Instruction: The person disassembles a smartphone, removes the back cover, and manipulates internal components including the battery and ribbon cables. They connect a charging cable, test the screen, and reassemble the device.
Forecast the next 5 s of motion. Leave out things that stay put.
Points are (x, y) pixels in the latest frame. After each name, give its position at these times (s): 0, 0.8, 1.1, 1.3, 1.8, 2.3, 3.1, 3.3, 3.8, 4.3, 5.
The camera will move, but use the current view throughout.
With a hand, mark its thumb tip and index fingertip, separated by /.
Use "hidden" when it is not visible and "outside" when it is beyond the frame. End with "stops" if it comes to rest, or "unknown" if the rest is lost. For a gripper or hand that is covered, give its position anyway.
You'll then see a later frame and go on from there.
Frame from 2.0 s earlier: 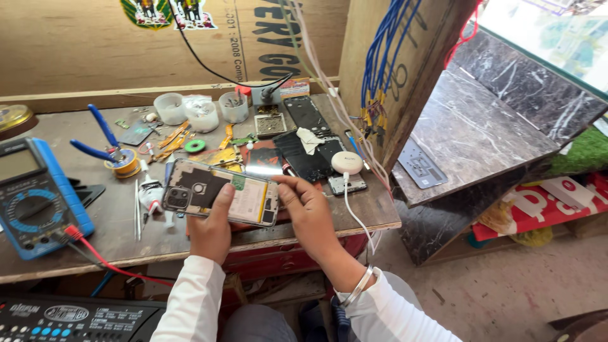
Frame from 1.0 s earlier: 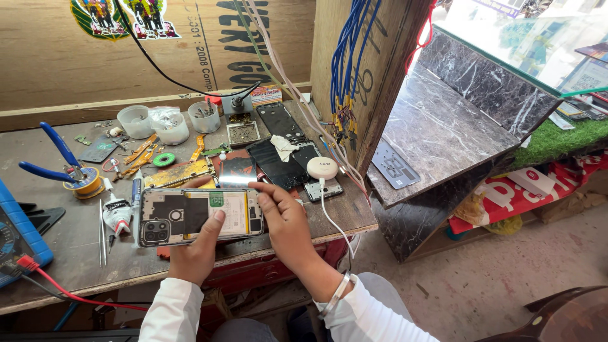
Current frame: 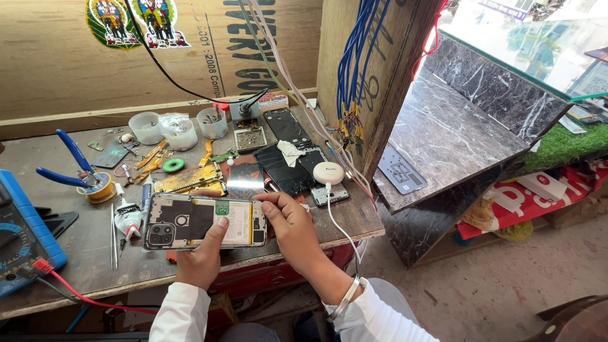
smartphone without back cover: (206, 222) outside (47, 241) (70, 256) outside outside outside hidden hidden hidden hidden
left hand: (228, 220)/(218, 200) outside (61, 230)/(55, 203) (82, 248)/(84, 230) outside outside outside unknown
right hand: (270, 205)/(259, 203) (71, 164)/(72, 165) (118, 205)/(124, 217) (133, 228)/(134, 238) (21, 263)/(37, 267) outside unknown

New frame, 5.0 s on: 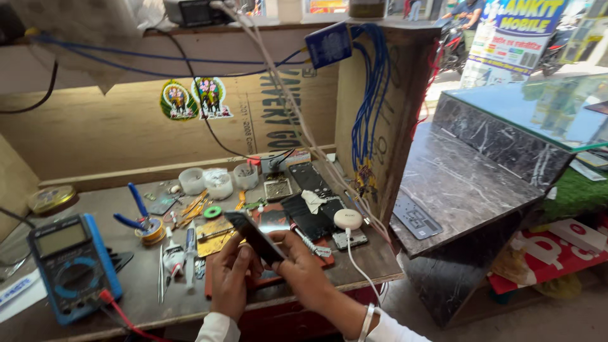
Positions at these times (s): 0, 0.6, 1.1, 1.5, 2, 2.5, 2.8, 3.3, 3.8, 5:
smartphone without back cover: (255, 238) (284, 221) (287, 242) (290, 243) (283, 240) (283, 248) (279, 247) (275, 244) (269, 247) outside
red string with SIM ejector pin: (431, 81) (431, 81) (431, 81) (431, 81) (431, 81) (431, 81) (431, 81) (431, 81) (431, 81) (397, 106)
left hand: (245, 244)/(253, 227) (244, 208)/(251, 201) (256, 230)/(254, 207) (260, 232)/(259, 213) (252, 227)/(252, 206) (252, 234)/(252, 216) (248, 231)/(247, 215) (244, 228)/(245, 210) (240, 229)/(242, 212) (403, 211)/(381, 184)
right hand: (276, 262)/(264, 236) (289, 217)/(278, 199) (290, 244)/(285, 219) (292, 249)/(289, 215) (283, 245)/(282, 211) (282, 252)/(282, 218) (276, 254)/(279, 215) (271, 249)/(274, 213) (266, 252)/(271, 214) outside

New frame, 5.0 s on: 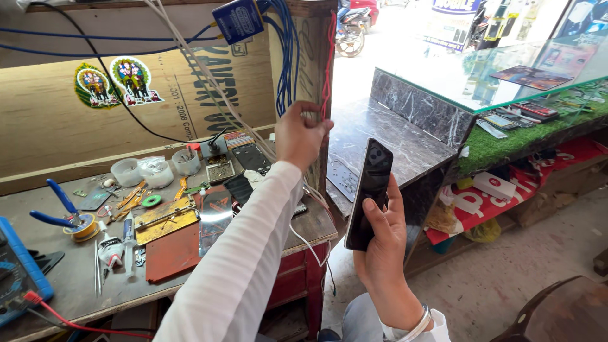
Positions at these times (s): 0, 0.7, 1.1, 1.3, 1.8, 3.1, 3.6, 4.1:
smartphone without back cover: (370, 195) (336, 182) (327, 184) (327, 183) (329, 185) (313, 191) (275, 200) (200, 205)
red string with SIM ejector pin: (328, 71) (319, 56) (312, 51) (307, 51) (304, 45) outside stops
left hand: (333, 122)/(321, 111) (318, 118)/(325, 115) (315, 124)/(320, 120) (311, 123)/(311, 123) (308, 122)/(309, 124) (272, 91)/(245, 63) (239, 168)/(231, 145) (175, 188)/(173, 180)
right hand: (369, 202)/(384, 172) (339, 190)/(351, 164) (336, 186)/(335, 164) (335, 187)/(335, 162) (332, 190)/(338, 161) (300, 200)/(343, 159) (262, 206)/(307, 163) (187, 220)/(228, 164)

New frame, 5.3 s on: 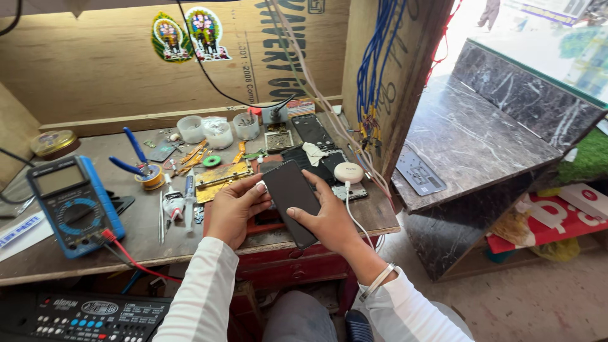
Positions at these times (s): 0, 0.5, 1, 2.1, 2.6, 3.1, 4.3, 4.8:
smartphone without back cover: (295, 203) (322, 190) (296, 176) (273, 172) (246, 170) (271, 169) (269, 161) (271, 151)
small SIM card tray: (262, 188) (271, 185) (293, 200) hidden (407, 160) stops
left hand: (262, 183)/(266, 174) (277, 188)/(278, 176) (294, 200)/(297, 198) (278, 191)/(278, 180) (245, 187)/(250, 177) (266, 186)/(241, 177) (263, 163)/(257, 156) (254, 153)/(255, 146)
right hand: (290, 212)/(305, 171) (323, 195)/(333, 163) (305, 198)/(312, 158) (373, 182)/(375, 176) (423, 146)/(424, 139) (288, 163)/(300, 107) (277, 164)/(289, 137) (282, 162)/(291, 138)

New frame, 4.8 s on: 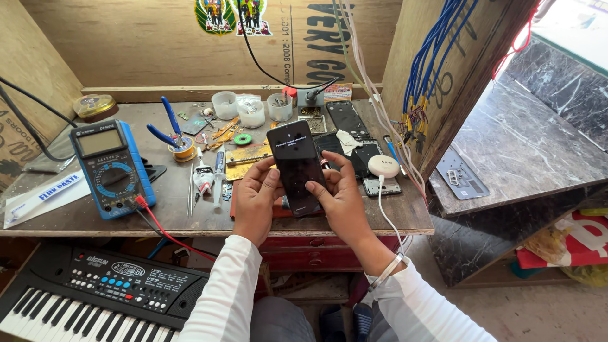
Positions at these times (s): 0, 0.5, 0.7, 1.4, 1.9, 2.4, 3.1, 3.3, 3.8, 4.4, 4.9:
smartphone without back cover: (297, 168) (303, 170) (305, 174) (306, 177) (307, 177) (309, 179) stops
left hand: (276, 170)/(279, 159) (288, 174)/(286, 165) (290, 179)/(287, 170) (291, 181)/(290, 171) stops
right hand: (309, 185)/(323, 155) (314, 185)/(321, 159) (316, 189)/(322, 163) (317, 192)/(325, 166) (319, 192)/(332, 164) (317, 195)/(327, 161) stops

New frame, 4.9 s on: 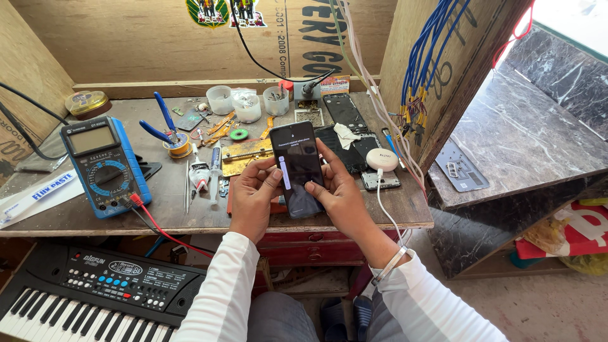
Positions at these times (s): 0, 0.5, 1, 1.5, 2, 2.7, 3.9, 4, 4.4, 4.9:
smartphone without back cover: (298, 169) (298, 168) (290, 164) (292, 167) (302, 162) (271, 177) (267, 166) stops
left hand: (278, 169)/(279, 158) (278, 169)/(278, 157) (273, 165)/(273, 156) (273, 167)/(273, 157) (282, 189)/(284, 177) (237, 179)/(219, 148) (283, 166)/(237, 131) (284, 167)/(237, 131) (287, 170)/(236, 131) (287, 174)/(240, 134)
right hand: (307, 187)/(318, 140) (308, 185)/(322, 157) (302, 181)/(311, 155) (302, 183)/(317, 152) (296, 185)/(315, 154) (300, 197)/(317, 190) (299, 189)/(298, 184) stops

